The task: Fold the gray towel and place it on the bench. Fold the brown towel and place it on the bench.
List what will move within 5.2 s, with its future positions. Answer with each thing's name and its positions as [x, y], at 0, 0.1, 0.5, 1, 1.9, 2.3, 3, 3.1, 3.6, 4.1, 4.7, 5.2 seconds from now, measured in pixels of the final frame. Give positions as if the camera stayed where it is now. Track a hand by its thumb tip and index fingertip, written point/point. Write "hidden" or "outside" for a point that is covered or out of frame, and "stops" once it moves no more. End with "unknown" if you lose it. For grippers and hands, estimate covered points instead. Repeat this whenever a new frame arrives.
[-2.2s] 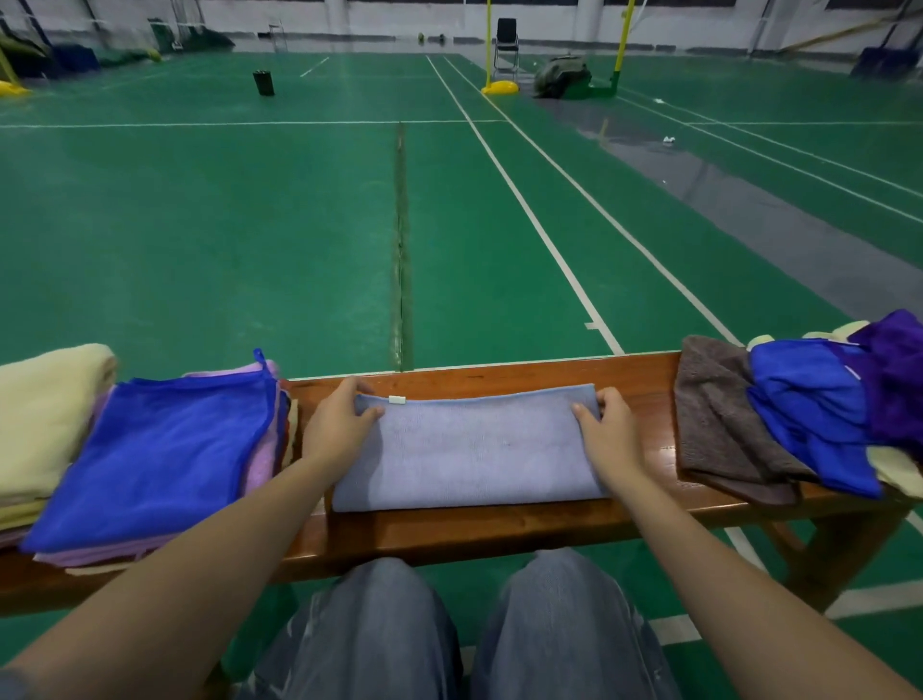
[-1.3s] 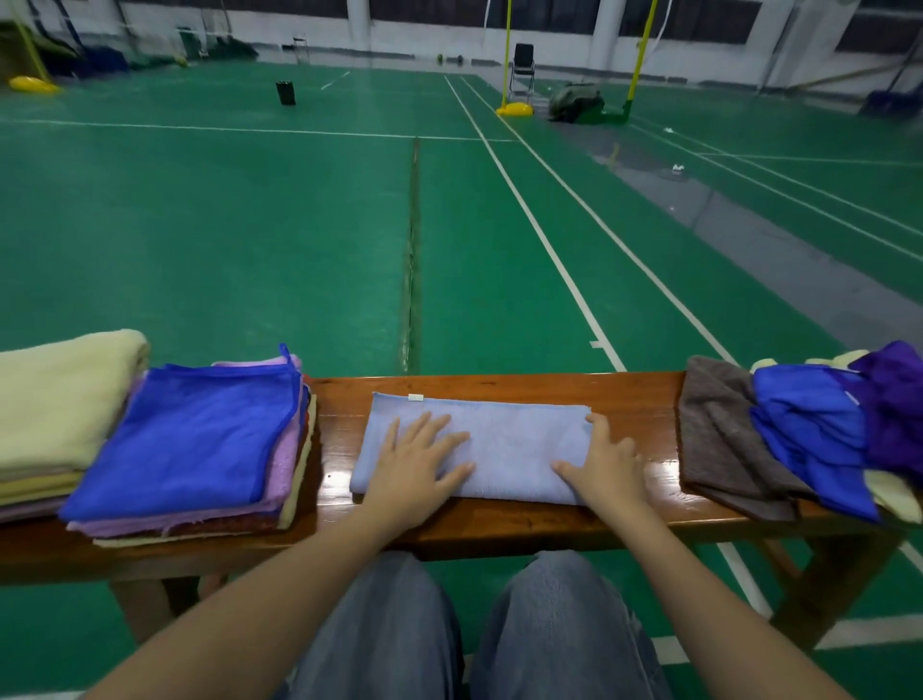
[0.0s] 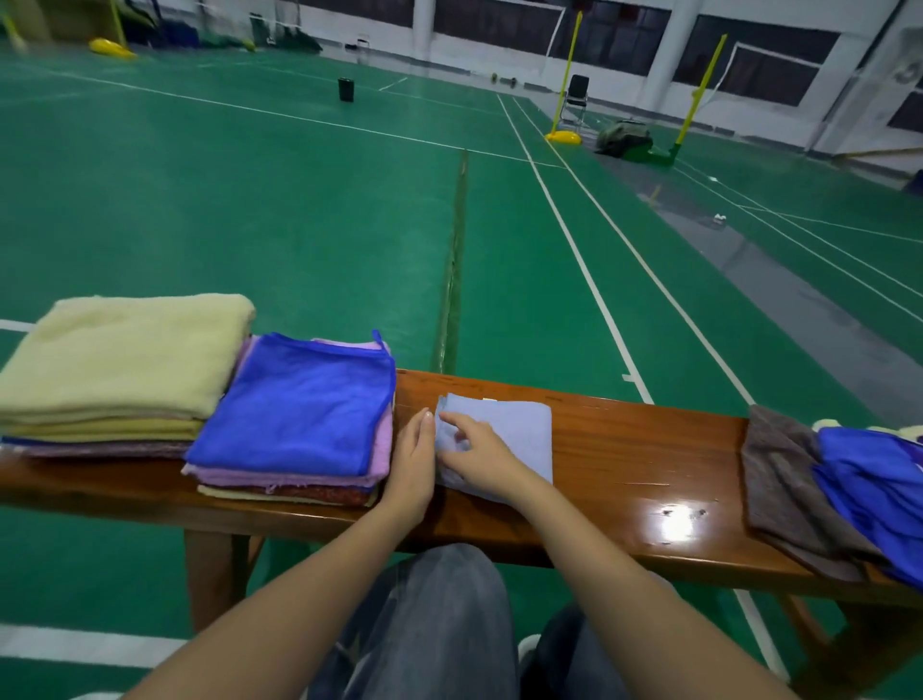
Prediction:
light blue-gray towel: [499, 445] [498, 444] [497, 455] [480, 443] [459, 447] [462, 447] [455, 453] stops
brown towel: [793, 494] [793, 494] [793, 494] [793, 494] [793, 494] [793, 494] [793, 494] [793, 494] [794, 479] [762, 479] [638, 458] [583, 473]
left hand: [426, 419]/[427, 408] [434, 421]/[430, 412] [467, 450]/[463, 420] [460, 426]/[470, 406] [485, 465]/[463, 419] [486, 466]/[463, 418] [601, 451]/[585, 407] [644, 462]/[633, 419] [710, 527]/[687, 478] [705, 497]/[683, 465] [607, 457]/[594, 442] [588, 480]/[578, 445]
right hand: [440, 450]/[439, 415] [459, 440]/[459, 415] [519, 478]/[519, 444] [477, 485]/[484, 461] [484, 473]/[493, 429] [484, 472]/[493, 433] [624, 451]/[628, 420] [685, 450]/[691, 422] [741, 524]/[764, 493] [721, 519]/[711, 498] [604, 526]/[595, 503] [628, 480]/[616, 476]

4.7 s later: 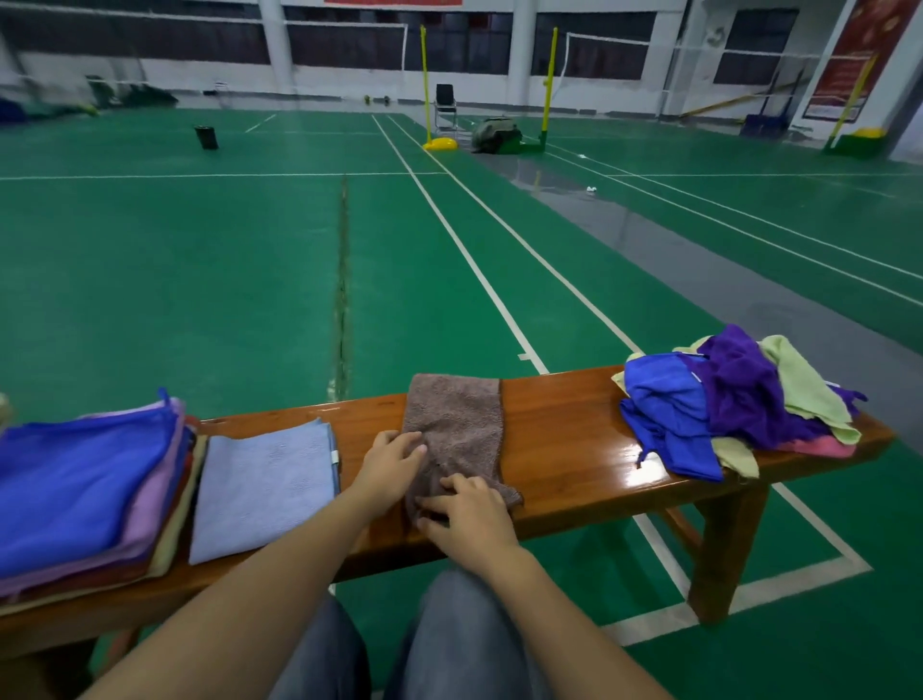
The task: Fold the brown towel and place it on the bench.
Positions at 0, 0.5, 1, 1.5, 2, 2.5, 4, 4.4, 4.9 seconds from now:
brown towel: [456, 437] [409, 467] [409, 461] [425, 441] [419, 446] [415, 451] [417, 477] [415, 481] [425, 472]
left hand: [422, 445]/[418, 433] [407, 473]/[400, 441] [414, 536]/[434, 472] [456, 486]/[453, 441] [428, 477]/[428, 481] [408, 504]/[408, 506] [392, 463]/[388, 423] [392, 472]/[395, 434] [386, 426]/[383, 402]
right hand: [416, 513]/[417, 493] [437, 462]/[431, 461] [443, 499]/[457, 478] [478, 466]/[475, 431] [464, 485]/[457, 446] [484, 500]/[472, 499] [442, 452]/[456, 432] [426, 445]/[444, 416] [456, 423]/[457, 386]

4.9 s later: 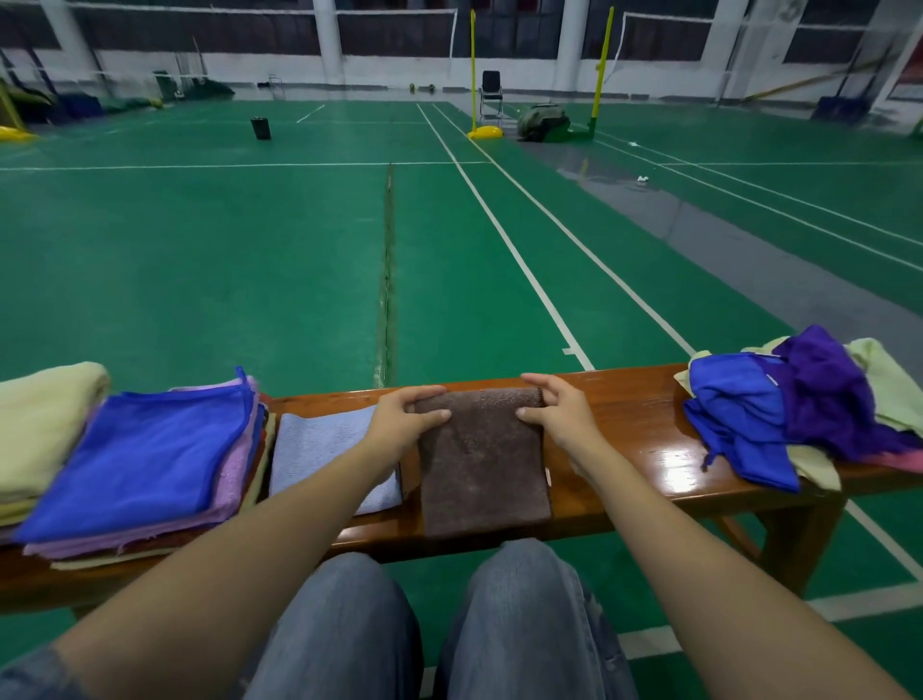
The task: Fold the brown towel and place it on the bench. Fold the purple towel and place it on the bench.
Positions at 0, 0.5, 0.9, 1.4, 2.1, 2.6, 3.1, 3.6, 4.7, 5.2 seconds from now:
brown towel: [483, 462] [478, 405] [468, 428] [462, 445] [452, 455] [459, 472] stops
purple towel: [825, 390] [825, 390] [825, 390] [825, 390] [825, 390] [825, 390] [825, 390] [823, 371] [552, 455] [574, 434]
left hand: [450, 415]/[446, 390] [433, 389]/[428, 374] [426, 366]/[421, 377] [421, 391]/[418, 397] [452, 467]/[453, 427] [566, 452]/[561, 416] [671, 453]/[669, 420] [675, 452]/[672, 420] [534, 445]/[521, 423] [536, 411]/[539, 397]
right hand: [518, 416]/[519, 378] [524, 370]/[525, 359] [517, 368]/[526, 373] [498, 392]/[502, 389] [465, 456]/[471, 422] [616, 423]/[628, 395] [780, 415]/[825, 378] [816, 398]/[833, 397] [535, 419]/[536, 418] [583, 412]/[580, 407]

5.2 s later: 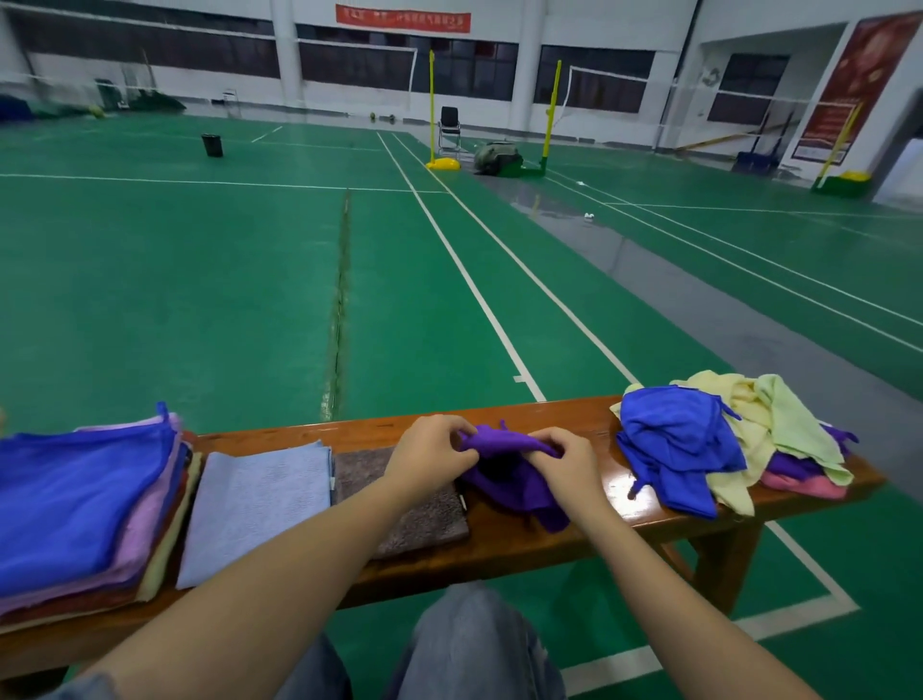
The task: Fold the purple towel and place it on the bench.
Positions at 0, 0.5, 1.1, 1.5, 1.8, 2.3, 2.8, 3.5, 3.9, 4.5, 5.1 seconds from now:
purple towel: [511, 471] [496, 416] [432, 432] [404, 480] [405, 487] [398, 490] [411, 425] [403, 500] stops
left hand: [474, 447]/[478, 433] [450, 355]/[457, 363] [381, 382]/[341, 401] [342, 441]/[333, 457] [344, 434]/[338, 440] [298, 468]/[288, 473] [276, 407]/[267, 417] [287, 451]/[277, 458] [312, 465]/[319, 444] [350, 537]/[358, 503] [320, 524]/[315, 514]
right hand: [520, 447]/[517, 443] [560, 359]/[554, 354] [502, 364]/[512, 375] [488, 435]/[494, 445] [507, 430]/[506, 444] [495, 479]/[486, 461] [566, 391]/[556, 393] [535, 429]/[529, 434] [493, 460]/[491, 458] [500, 517]/[483, 490] [519, 517]/[515, 508]

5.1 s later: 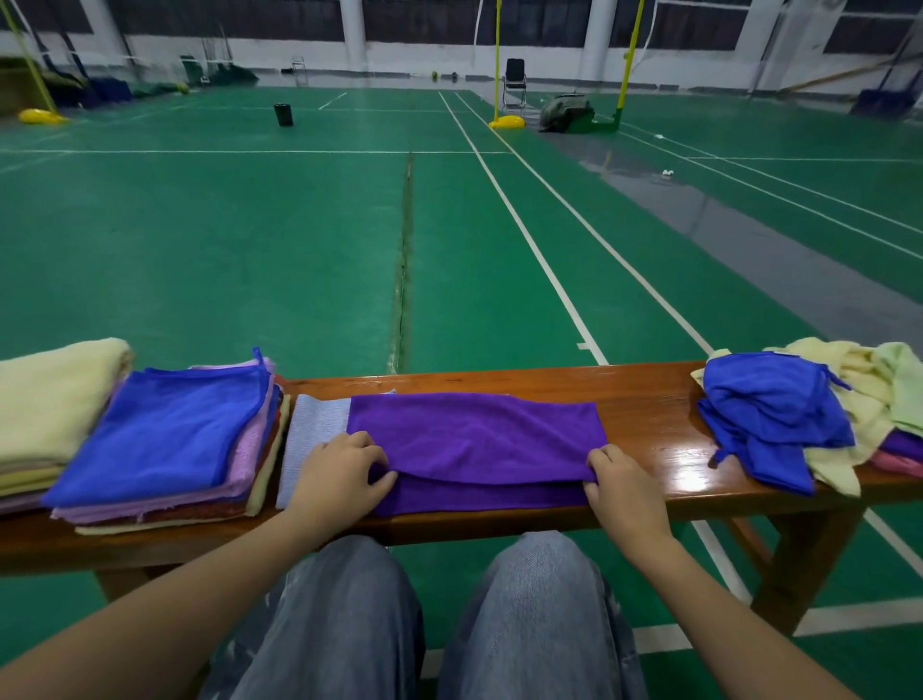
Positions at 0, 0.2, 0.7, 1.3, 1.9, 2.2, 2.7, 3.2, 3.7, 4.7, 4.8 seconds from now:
purple towel: [473, 450] [476, 451] [479, 452] [486, 459] [485, 463] [480, 463] [451, 461] [350, 456] [337, 459] [294, 425] [296, 434]
left hand: [398, 464]/[393, 456] [373, 468]/[392, 453] [350, 496]/[364, 484] [340, 523]/[357, 504] [386, 470]/[387, 455] [386, 481]/[388, 427] [384, 485]/[386, 432] [355, 436]/[361, 414] [363, 443]/[354, 409] [301, 428]/[297, 376] [310, 433]/[304, 381]
right hand: [591, 475]/[586, 467] [611, 476]/[593, 471] [620, 480]/[607, 482] [636, 487]/[624, 488] [593, 462]/[612, 460] [581, 482]/[579, 429] [571, 456]/[570, 410] [393, 438]/[387, 387] [414, 445]/[421, 414] [392, 423]/[388, 391] [394, 428]/[392, 393]

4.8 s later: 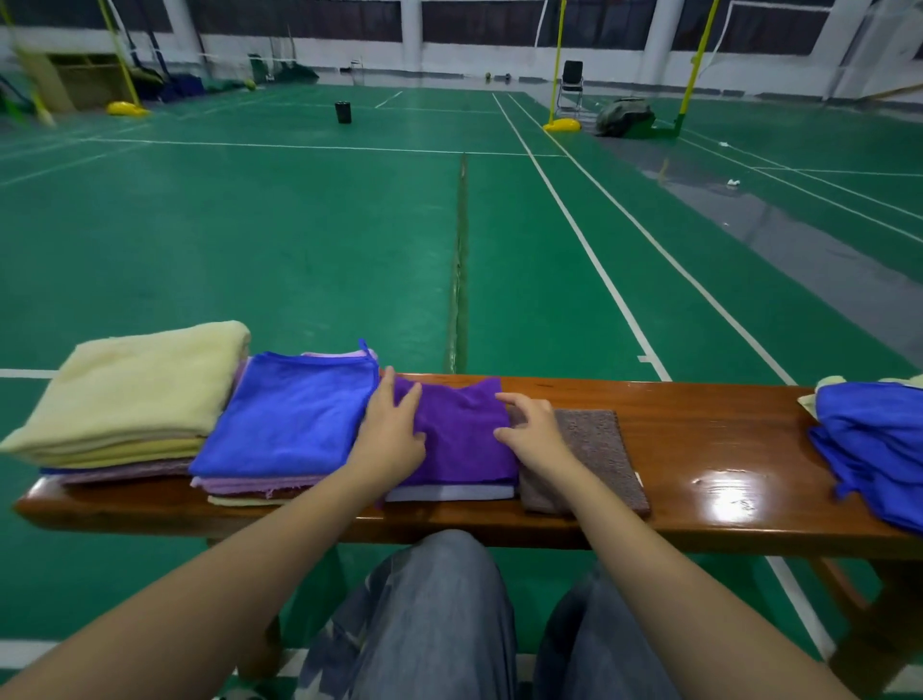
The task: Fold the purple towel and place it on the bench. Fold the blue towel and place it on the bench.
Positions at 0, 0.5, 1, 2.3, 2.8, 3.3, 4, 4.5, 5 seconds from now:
brown towel: [588, 456] [572, 458] [597, 443] [449, 398] [440, 423] [396, 432] stops
purple towel: [456, 432] [506, 428] stops
left hand: [419, 427]/[412, 376] [553, 485]/[552, 443] [581, 513]/[567, 423] [408, 408]/[406, 370] [461, 441]/[450, 410] [521, 429]/[502, 390] [834, 479]/[836, 436] [839, 482]/[837, 443] [804, 469]/[799, 429]
right hand: [497, 430]/[494, 395] [585, 453]/[609, 419] [626, 438]/[615, 410] [471, 404]/[468, 373] [457, 444]/[464, 407] [511, 426]/[514, 392] [887, 461]/outside [904, 458]/outside [896, 424]/[890, 429]

